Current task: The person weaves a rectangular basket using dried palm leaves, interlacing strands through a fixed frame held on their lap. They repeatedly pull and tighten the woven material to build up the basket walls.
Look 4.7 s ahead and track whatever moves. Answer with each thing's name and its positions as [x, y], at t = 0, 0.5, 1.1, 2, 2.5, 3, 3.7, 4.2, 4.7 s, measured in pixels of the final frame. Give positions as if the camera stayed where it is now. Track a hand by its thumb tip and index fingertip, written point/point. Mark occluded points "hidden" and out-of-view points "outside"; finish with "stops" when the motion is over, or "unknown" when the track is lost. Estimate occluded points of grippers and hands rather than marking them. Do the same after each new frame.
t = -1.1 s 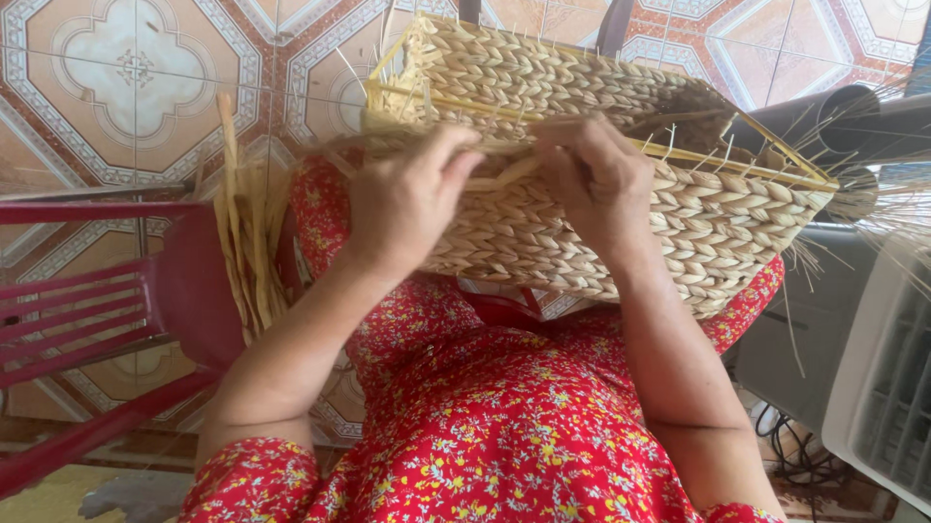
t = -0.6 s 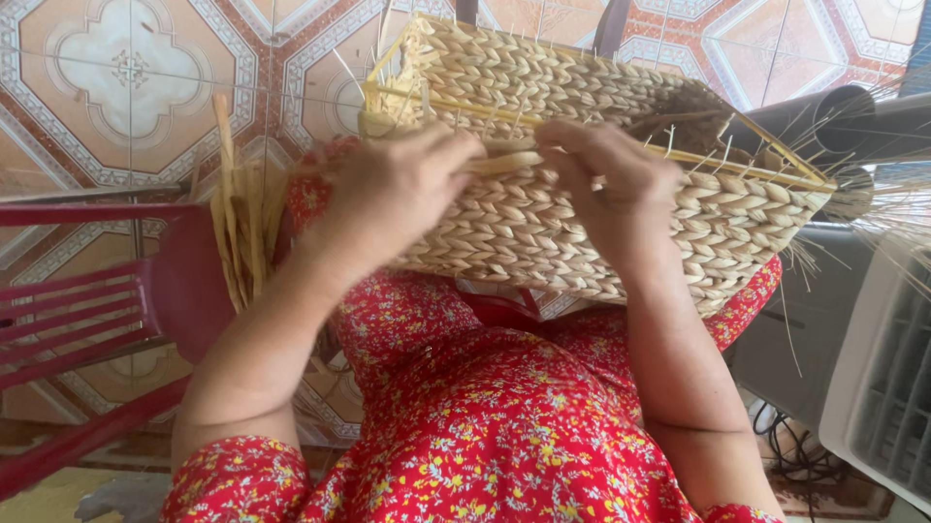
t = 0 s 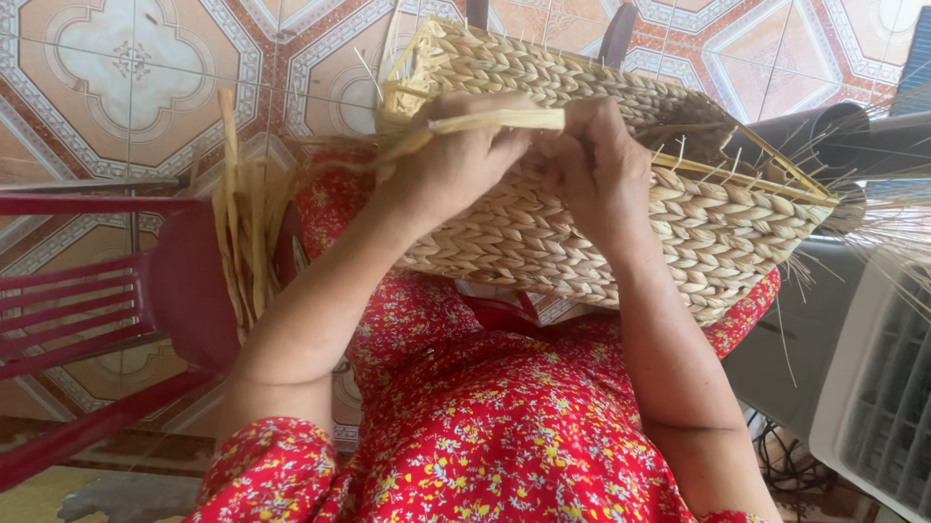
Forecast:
rectangular woven basket: [596, 174] [597, 178] [599, 178] [602, 179] [578, 168] [596, 172] stops
long flat dried leaf strand: hidden hidden hidden hidden hidden [233, 189] [384, 268] [484, 240] [460, 267]
dried leaf weaving strand: [480, 121] [477, 143] [481, 146] [443, 144] [424, 126] stops
left hand: [533, 128]/[534, 132] [455, 142]/[440, 148] [477, 139]/[460, 141] [454, 147]/[437, 133] [148, 133]/[134, 113] [235, 203]/[218, 202] [229, 274]/[245, 266] [452, 249]/[452, 224] [469, 303]/[502, 286]
right hand: [555, 132]/[559, 128] [538, 139]/[541, 138] [511, 151]/[512, 136] [509, 133]/[502, 133] [683, 149]/[682, 146] [686, 208]/[684, 209] [482, 266]/[505, 190] [534, 258]/[533, 212] [501, 293]/[522, 284]

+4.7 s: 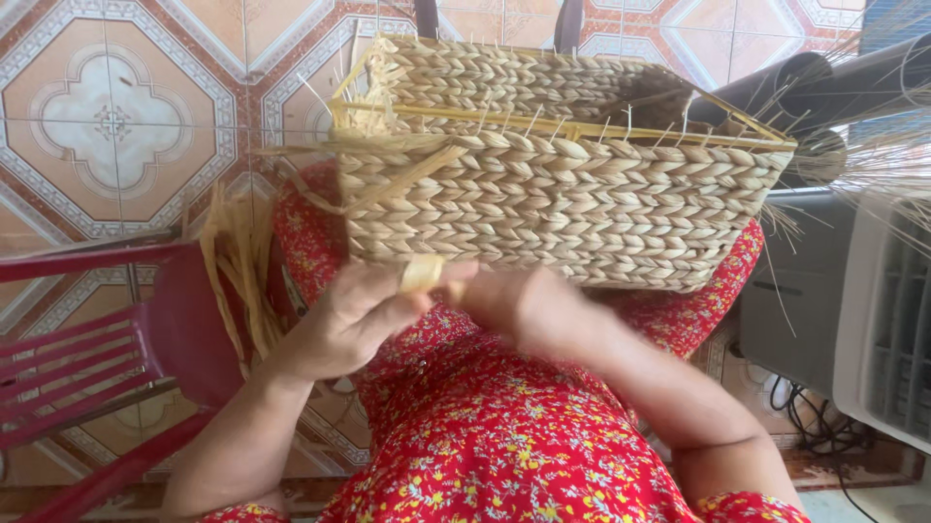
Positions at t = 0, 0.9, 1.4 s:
rectangular woven basket: [553, 167] [553, 167] [575, 166]
long flat dried leaf strand: [425, 273] [388, 242] [310, 191]
left hand: [436, 306]/[469, 285] [335, 237]/[343, 243] [451, 191]/[447, 175]
right hand: [471, 293]/[490, 280] [493, 255]/[518, 254] [494, 171]/[486, 163]

